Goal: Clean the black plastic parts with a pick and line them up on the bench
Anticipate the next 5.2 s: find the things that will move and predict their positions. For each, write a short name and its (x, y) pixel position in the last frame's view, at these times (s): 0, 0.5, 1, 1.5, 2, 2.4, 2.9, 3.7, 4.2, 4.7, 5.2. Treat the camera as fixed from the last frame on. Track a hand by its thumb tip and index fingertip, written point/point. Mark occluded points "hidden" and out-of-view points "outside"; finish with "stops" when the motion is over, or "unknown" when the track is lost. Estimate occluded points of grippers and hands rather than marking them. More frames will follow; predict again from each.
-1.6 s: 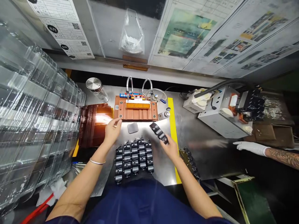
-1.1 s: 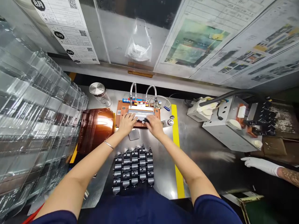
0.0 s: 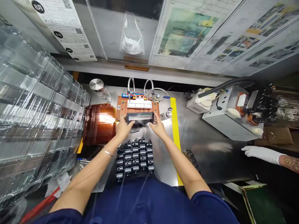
black plastic part: (140, 117) (137, 145) hidden outside stops
amber film strip: hidden hidden hidden hidden (92, 146) (91, 156) (88, 162) (87, 165) (86, 167) (91, 162) (99, 152)
left hand: (132, 120)/(127, 114) (119, 162)/(124, 162) unknown
right hand: (150, 122)/(153, 112) (131, 165)/(128, 161) (121, 166)/(117, 162) (103, 146)/(98, 139) (101, 149)/(98, 148) (87, 153)/(87, 151) (84, 161)/(84, 160) (85, 163)/(80, 161) (85, 165)/(82, 165) (93, 160)/(95, 161) (98, 165)/(99, 162)

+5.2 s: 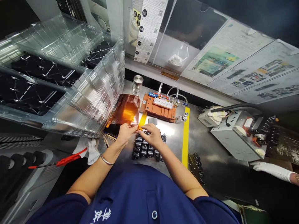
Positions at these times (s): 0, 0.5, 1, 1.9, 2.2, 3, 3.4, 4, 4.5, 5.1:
black plastic part: (159, 151) (159, 151) (159, 151) (159, 151) (159, 151) (159, 151) (159, 151) (159, 151) (164, 117) (163, 107)
amber film strip: (142, 122) (156, 121) (182, 124) (175, 116) (170, 105) (165, 103) (166, 103) (165, 103) (165, 103) hidden
left hand: (141, 126)/(138, 126) (132, 125)/(131, 126) (127, 114)/(123, 112) (188, 110)/(186, 109) (163, 103)/(158, 106) (155, 101)/(153, 103) (156, 102)/(154, 102) (154, 103)/(153, 103) (155, 107)/(154, 106) (160, 107)/(160, 106)
right hand: (140, 130)/(140, 130) (166, 120)/(165, 124) (187, 127)/(184, 129) (180, 118)/(178, 119) (176, 108)/(174, 111) (172, 106)/(175, 109) (172, 106)/(174, 109) (169, 130)/(172, 129) (170, 122)/(170, 117) (179, 108)/(180, 106)

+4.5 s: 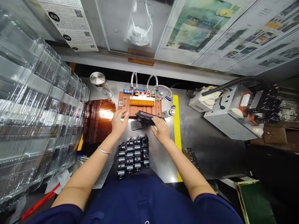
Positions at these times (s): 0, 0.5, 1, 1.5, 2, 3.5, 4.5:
black plastic part: (146, 118) (143, 105) (143, 104) (141, 119) (135, 145) outside outside
amber film sheet: hidden hidden hidden hidden hidden (86, 133) (90, 166)
left hand: (128, 113)/(128, 112) (138, 108)/(139, 106) (137, 108)/(137, 106) (131, 125)/(127, 116) (113, 162)/(120, 160) (60, 171)/(71, 172) (93, 163)/(98, 160)
right hand: (153, 125)/(151, 119) (163, 102)/(163, 99) (169, 96)/(168, 95) (153, 125)/(153, 116) (118, 186)/(113, 174) (97, 142)/(97, 141) (96, 159)/(91, 162)

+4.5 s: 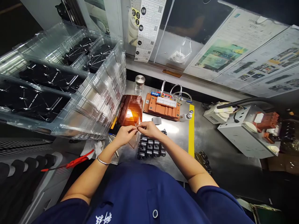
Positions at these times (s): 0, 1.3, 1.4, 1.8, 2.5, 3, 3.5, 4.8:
amber film strip: hidden hidden hidden hidden hidden (143, 141) (178, 121) (177, 107)
amber film sheet: (133, 133) (138, 135) (139, 131) (139, 140) (139, 148) (138, 142) (134, 120) (137, 106)
left hand: (137, 130)/(138, 131) (118, 116)/(132, 121) (127, 122)/(132, 122) (139, 133)/(141, 133) (142, 137)/(144, 140) (143, 139)/(146, 138) (128, 113)/(125, 112) (174, 101)/(171, 109)
right hand: (138, 129)/(134, 131) (147, 120)/(147, 122) (151, 116)/(150, 118) (137, 130)/(136, 127) (141, 135)/(138, 138) (145, 135)/(144, 136) (188, 122)/(186, 125) (184, 109)/(182, 111)

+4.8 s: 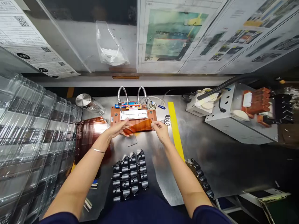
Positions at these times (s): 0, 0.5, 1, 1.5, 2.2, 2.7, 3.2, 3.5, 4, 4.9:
black plastic part: (143, 170) (143, 170) (143, 170) (143, 170) (145, 153) (136, 120) (137, 118) (136, 117) (135, 117) (93, 166)
amber film strip: (139, 126) (134, 117) (134, 117) (134, 117) (132, 116) (132, 116) hidden hidden hidden hidden
left hand: (134, 119)/(135, 128) (122, 115)/(122, 116) (121, 115)/(122, 116) (125, 118)/(119, 119) (114, 130)/(115, 132) (129, 128)/(132, 126) (129, 125)/(133, 121) (129, 124)/(133, 121) (123, 123)/(119, 119) (81, 195)/(79, 190)
right hand: (150, 124)/(151, 125) (145, 118)/(148, 120) (146, 118)/(148, 119) (146, 117)/(148, 120) (145, 160)/(145, 154) (141, 130)/(138, 125) (163, 106)/(160, 106) (162, 105)/(159, 103) (146, 122)/(148, 114) (123, 152)/(127, 142)

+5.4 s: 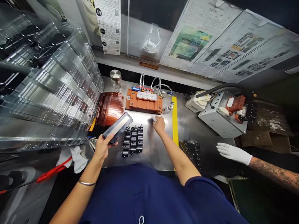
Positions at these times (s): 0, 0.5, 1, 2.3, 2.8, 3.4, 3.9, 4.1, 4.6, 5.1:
black plastic part: (117, 128) (133, 135) (136, 138) (129, 142) (124, 152) (133, 175) (107, 185) (85, 199) (57, 167) outside
small grey square pad: (154, 119) (156, 127) (172, 108) (144, 118) (135, 120) stops
left hand: (116, 134)/(112, 133) (131, 140)/(126, 138) (130, 144)/(126, 142) (118, 152)/(118, 147) (108, 172)/(111, 164) (88, 165)/(107, 159) (36, 195)/(85, 171) outside/(67, 184) (54, 199)/(44, 192) outside
right hand: (154, 122)/(154, 118) (159, 125)/(160, 122) (172, 111)/(176, 107) (143, 120)/(146, 114) (136, 118)/(135, 115) (169, 164)/(155, 140) (148, 165)/(139, 144) unknown

